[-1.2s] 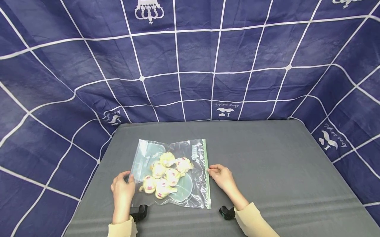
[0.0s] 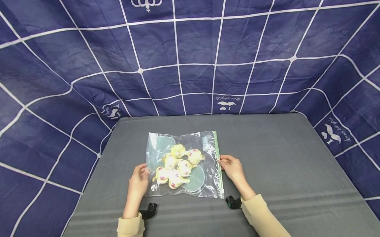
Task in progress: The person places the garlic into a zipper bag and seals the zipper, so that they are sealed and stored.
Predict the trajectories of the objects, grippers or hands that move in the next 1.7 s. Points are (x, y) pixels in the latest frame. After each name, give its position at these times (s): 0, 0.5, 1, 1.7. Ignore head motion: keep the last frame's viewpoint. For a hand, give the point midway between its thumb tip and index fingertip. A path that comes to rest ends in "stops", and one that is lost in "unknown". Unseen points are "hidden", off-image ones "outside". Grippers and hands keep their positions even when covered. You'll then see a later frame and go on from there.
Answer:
clear zipper bag of garlic: (184, 165) (196, 162) (204, 160) (205, 161)
left hand: (141, 170) (157, 169) (167, 170) (164, 170)
right hand: (218, 161) (231, 156) (239, 155) (243, 155)

